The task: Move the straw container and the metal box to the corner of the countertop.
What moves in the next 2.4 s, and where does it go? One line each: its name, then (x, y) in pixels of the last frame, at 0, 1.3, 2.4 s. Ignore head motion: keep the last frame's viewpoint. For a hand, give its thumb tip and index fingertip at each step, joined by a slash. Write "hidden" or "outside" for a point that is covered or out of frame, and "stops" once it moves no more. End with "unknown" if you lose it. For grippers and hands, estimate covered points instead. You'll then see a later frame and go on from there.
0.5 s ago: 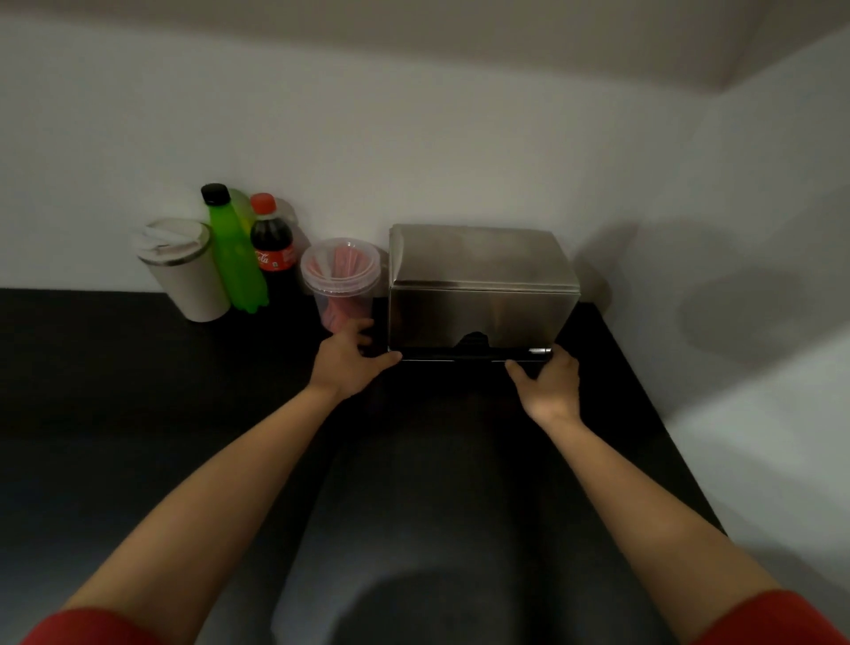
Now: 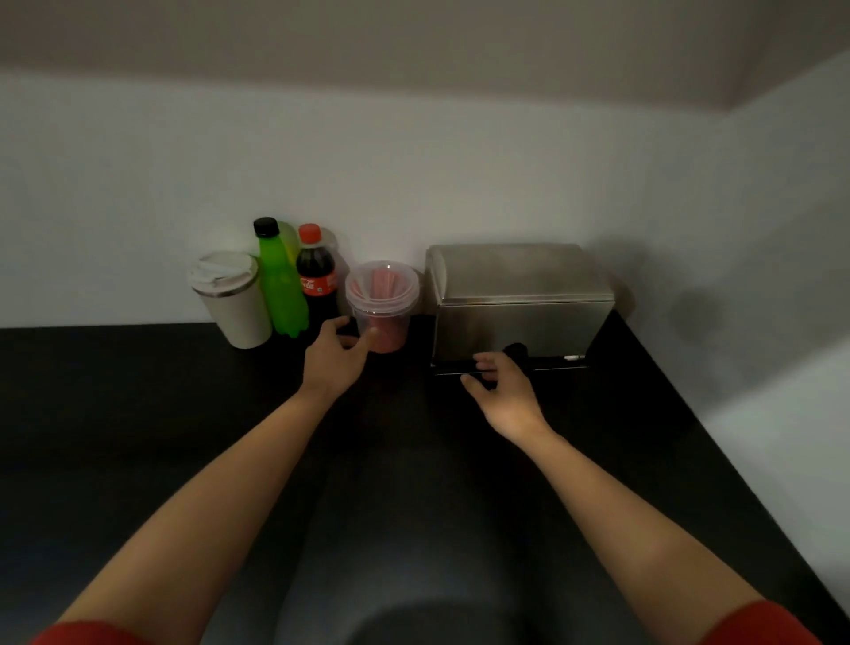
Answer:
left hand: (374, 327)/(346, 318) (360, 282)/(356, 285) (353, 293)/(337, 281)
right hand: (462, 375)/(473, 352) (372, 320)/(406, 280) (367, 331)/(398, 285)

